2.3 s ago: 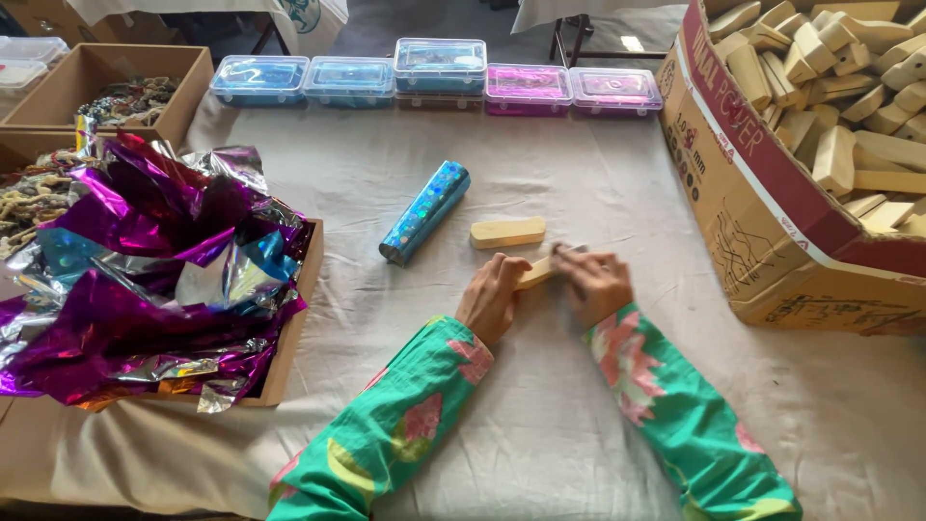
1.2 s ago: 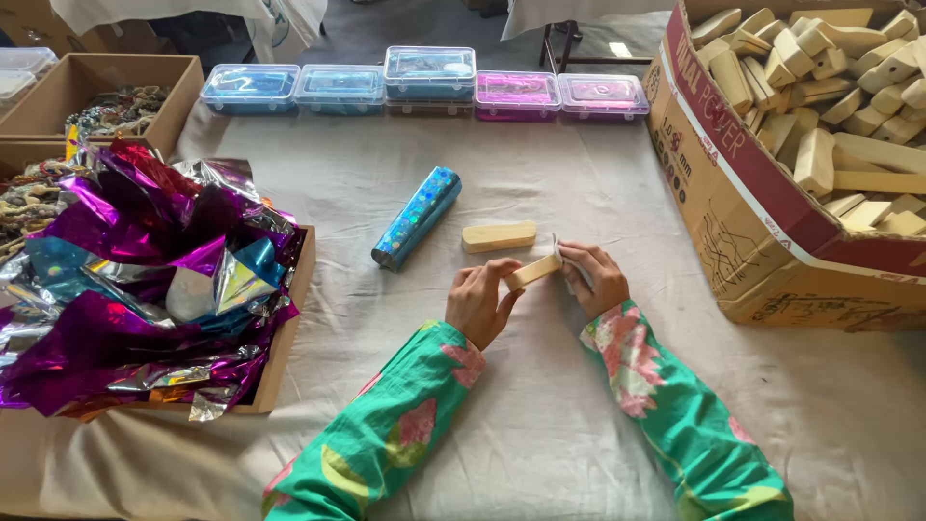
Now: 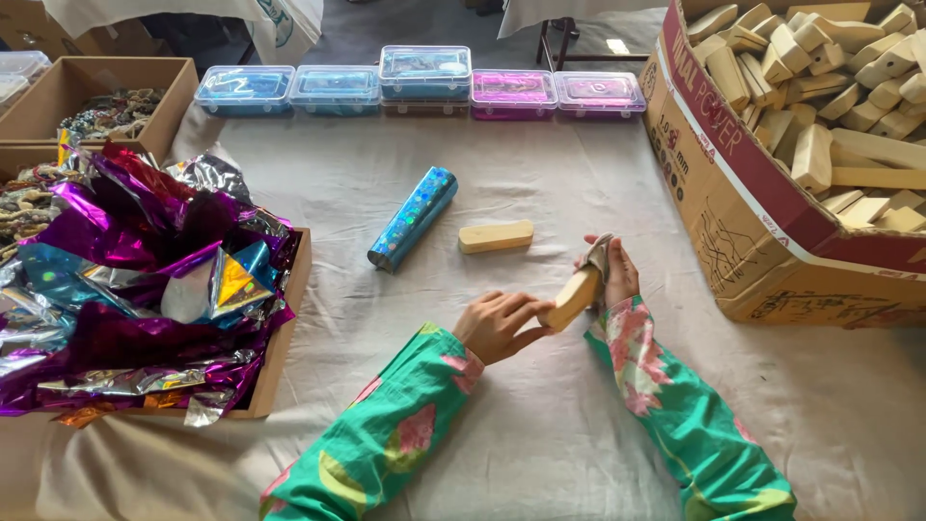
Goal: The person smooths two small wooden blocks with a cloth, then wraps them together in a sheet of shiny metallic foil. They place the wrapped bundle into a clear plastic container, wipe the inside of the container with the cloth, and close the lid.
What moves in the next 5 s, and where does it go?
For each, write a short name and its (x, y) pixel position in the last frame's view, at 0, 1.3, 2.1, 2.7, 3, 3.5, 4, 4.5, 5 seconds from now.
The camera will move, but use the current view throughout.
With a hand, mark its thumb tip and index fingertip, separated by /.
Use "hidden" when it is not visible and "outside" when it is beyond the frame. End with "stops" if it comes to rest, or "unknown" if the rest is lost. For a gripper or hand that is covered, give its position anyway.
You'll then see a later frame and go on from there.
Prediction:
small wooden block: (573, 297) (526, 277) (572, 298) (550, 286) (548, 284) (554, 279) (521, 268) (516, 275) (521, 282)
small wooden block: (496, 236) (496, 236) (496, 236) (496, 236) (496, 236) (496, 236) (496, 236) (500, 241) (517, 257)
small white cloth: (598, 256) (557, 261) (606, 257) (588, 263) (595, 262) (670, 238) (662, 260) stops
left hand: (551, 334)/(551, 308) (531, 296)/(521, 270) (552, 337)/(556, 299) (531, 303)/(539, 281) (531, 301)/(534, 274) (528, 296)/(529, 270) (501, 277)/(498, 248) (476, 261)/(468, 239) (485, 272)/(483, 252)
right hand: (609, 240)/(587, 242) (568, 260)/(559, 250) (600, 245)/(590, 254) (581, 252)/(581, 257) (584, 250)/(578, 259) (633, 239)/(675, 219) (532, 291)/(544, 241) (544, 283)/(538, 260) (543, 284)/(553, 238)

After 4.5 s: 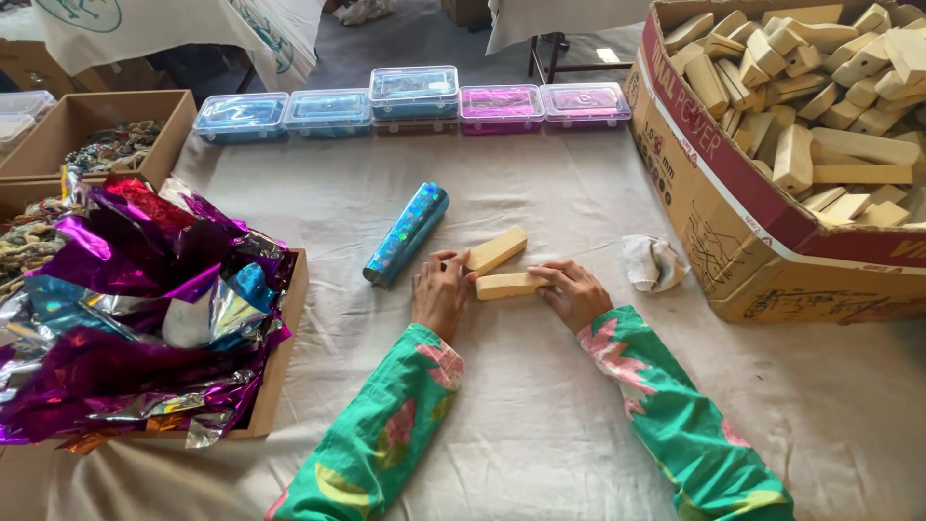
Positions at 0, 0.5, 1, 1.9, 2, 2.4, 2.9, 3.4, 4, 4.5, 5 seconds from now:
small wooden block: (512, 285) (512, 294) (525, 290) (513, 286) (512, 287) (515, 285) (479, 283) stops
small wooden block: (495, 252) (511, 268) (521, 271) (513, 267) (512, 268) (513, 266) (492, 268) stops
left hand: (473, 273)/(464, 251) (481, 283)/(479, 263) (506, 314)/(492, 264) (489, 302)/(471, 251) (486, 303)/(473, 251) (489, 298)/(466, 253) (486, 297)/(469, 254) (489, 297)/(469, 252) (483, 292)/(461, 255) (410, 230)/(390, 205) (200, 281)/(182, 286)
right hand: (540, 292)/(533, 269) (539, 293)/(546, 246) (539, 293)/(546, 248) (539, 296)/(547, 248) (539, 296)/(547, 247) (541, 295)/(546, 248) (552, 277)/(568, 236) (545, 286)/(568, 237) (535, 295)/(544, 247) (482, 251)/(504, 209) (277, 302)/(288, 285)

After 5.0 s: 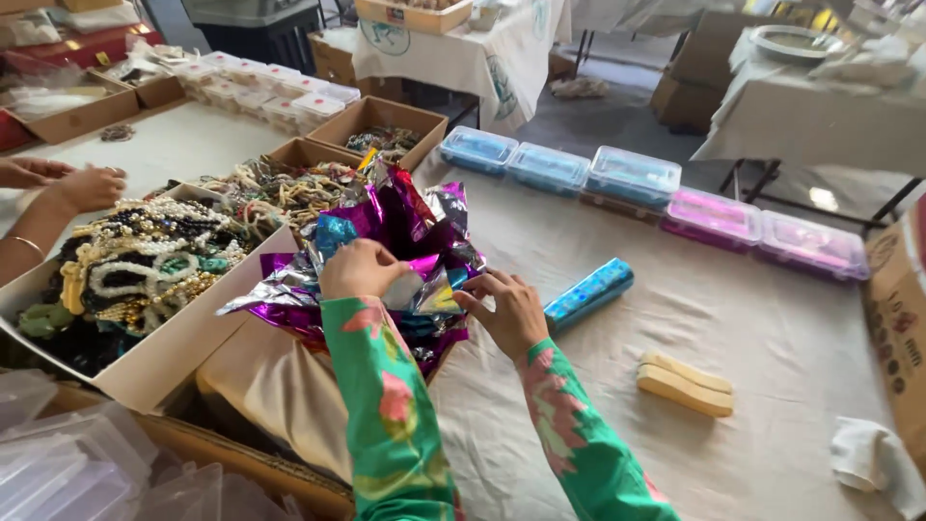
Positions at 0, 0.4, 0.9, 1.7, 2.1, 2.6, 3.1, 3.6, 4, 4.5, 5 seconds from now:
blue and silver holographic foil sheet: (438, 292) (441, 298) (436, 302) (441, 297) (483, 272) (565, 243) (647, 199) (699, 279) (691, 357) (712, 364) (665, 315)
left hand: (407, 256)/(392, 254) (419, 295)/(375, 253) (414, 259)/(390, 242) (423, 285)/(388, 249) (421, 287)/(382, 258) (409, 292)/(386, 269) (476, 219)/(463, 194) (687, 288)/(678, 244) (737, 332)/(742, 287) (725, 312)/(720, 301) (744, 320)/(735, 298)
right hand: (457, 298)/(469, 289) (448, 303)/(462, 281) (456, 302)/(468, 302) (466, 303)/(477, 302) (543, 273)/(549, 276) (664, 240)/(666, 243) (775, 237)/(780, 248) (807, 308)/(816, 305) (749, 352)/(760, 343) (719, 342)/(742, 281) (745, 303)/(750, 283)

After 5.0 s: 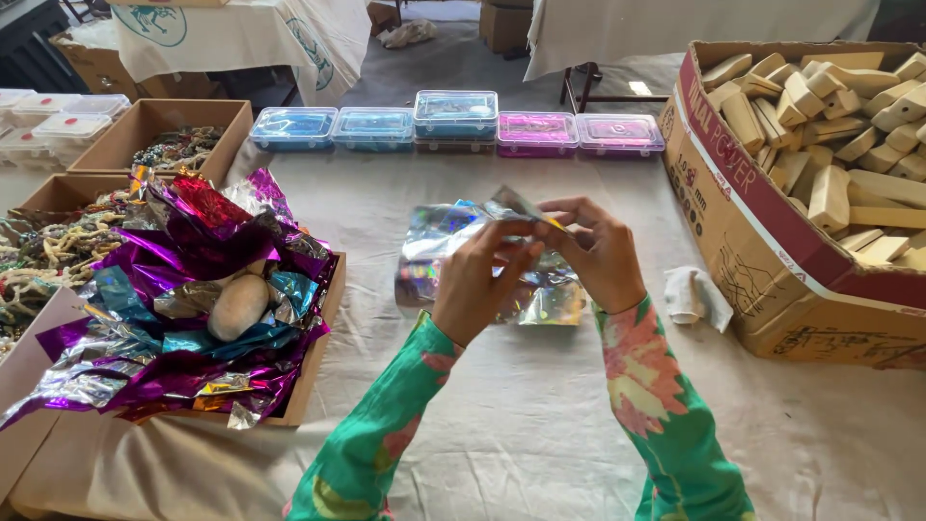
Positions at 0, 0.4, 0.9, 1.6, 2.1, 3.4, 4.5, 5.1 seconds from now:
small wooden block: (485, 314) (485, 314) (533, 300) (612, 244) (518, 303) (561, 298) (558, 305) (555, 303)
small wooden block: (487, 298) (487, 298) (533, 283) (622, 229) (519, 282) (561, 281) (556, 288) (554, 288)
blue and silver holographic foil sheet: (485, 263) (472, 224) (464, 233) (555, 279) (515, 249) (537, 253) stops
left hand: (540, 248)/(531, 230) (507, 234)/(500, 223) (507, 242)/(498, 237) (572, 338)/(561, 333) (578, 366)/(570, 323) (552, 327)/(541, 302) (529, 314)/(511, 276) (531, 316)/(514, 275)
right hand: (544, 230)/(547, 210) (534, 249)/(515, 217) (552, 313)/(545, 257) (622, 271)/(639, 232) (551, 320)/(542, 279) (563, 316)/(571, 276) (581, 321)/(573, 272) (580, 319)/(572, 278)

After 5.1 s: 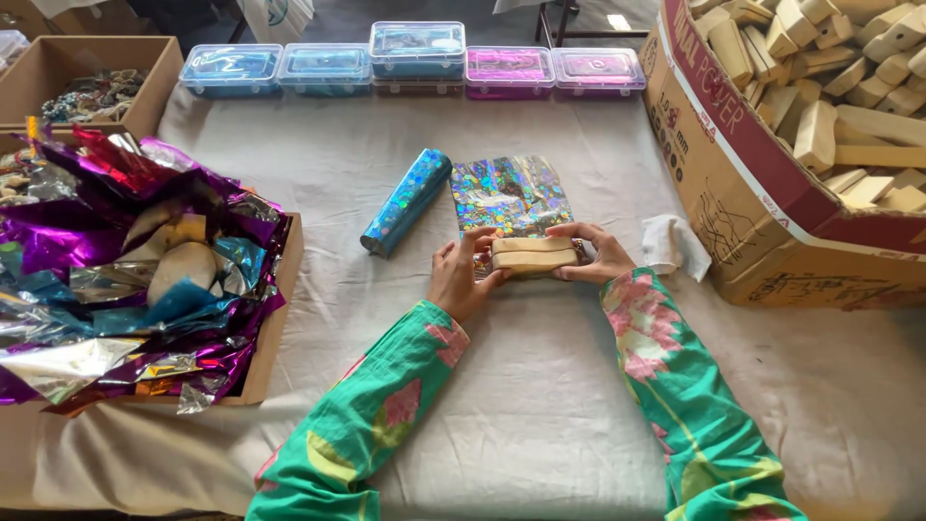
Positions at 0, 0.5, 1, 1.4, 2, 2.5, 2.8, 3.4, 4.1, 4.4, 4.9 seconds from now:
blue and silver holographic foil sheet: (512, 207) (514, 207) (515, 210) (513, 219) (516, 237) stops
left hand: (509, 274)/(490, 231) (527, 292)/(507, 233) (512, 275)/(505, 248) (511, 265)/(504, 247) (510, 262)/(499, 258) (513, 271)/(499, 260) (528, 295)/(503, 227) (522, 287)/(522, 260) (511, 285)/(512, 241) (508, 281)/(507, 242) (507, 282)/(497, 231)
right hand: (559, 275)/(551, 233) (559, 287)/(551, 232) (558, 274)/(551, 242) (559, 259)/(555, 243) (561, 256)/(563, 242) (560, 255)/(561, 246) (558, 256)/(559, 249) (555, 242)/(561, 219) (547, 281)/(541, 236) (544, 276)/(538, 233) (535, 275)/(533, 227)

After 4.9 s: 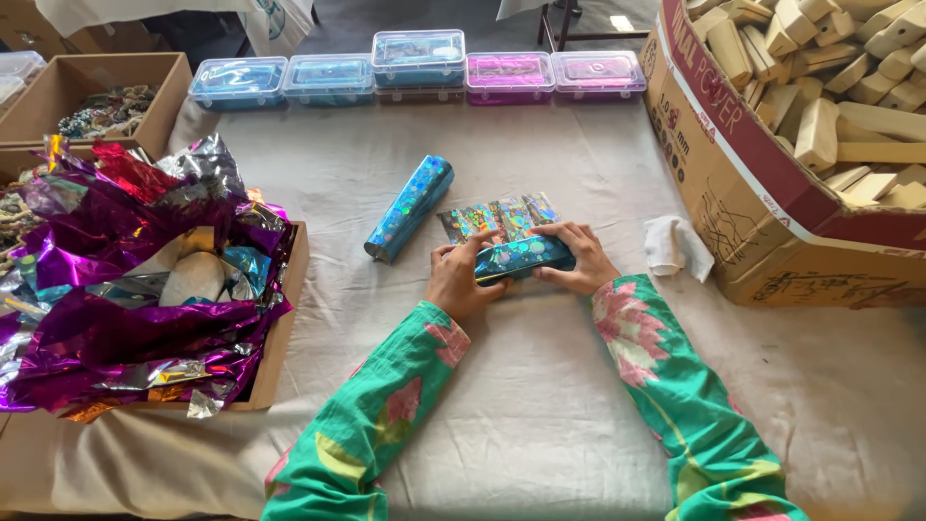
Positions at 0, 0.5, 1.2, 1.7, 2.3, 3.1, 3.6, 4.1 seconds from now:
blue and silver holographic foil sheet: (512, 242) (511, 243) (523, 240) (518, 239) (519, 242) (530, 255) (537, 251) (525, 256)
left hand: (508, 283)/(497, 233) (474, 232)/(460, 220) (493, 224)/(475, 221) (493, 238)/(484, 234) (499, 245)/(481, 238) (510, 254)/(509, 240) (515, 263)/(514, 251) (504, 245)/(500, 240)
right hand: (536, 276)/(534, 228) (535, 273)/(543, 229) (537, 274)/(546, 230) (536, 274)/(547, 230) (558, 234)/(567, 200) (565, 246)/(558, 233) (554, 257)/(549, 232) (552, 246)/(552, 232)

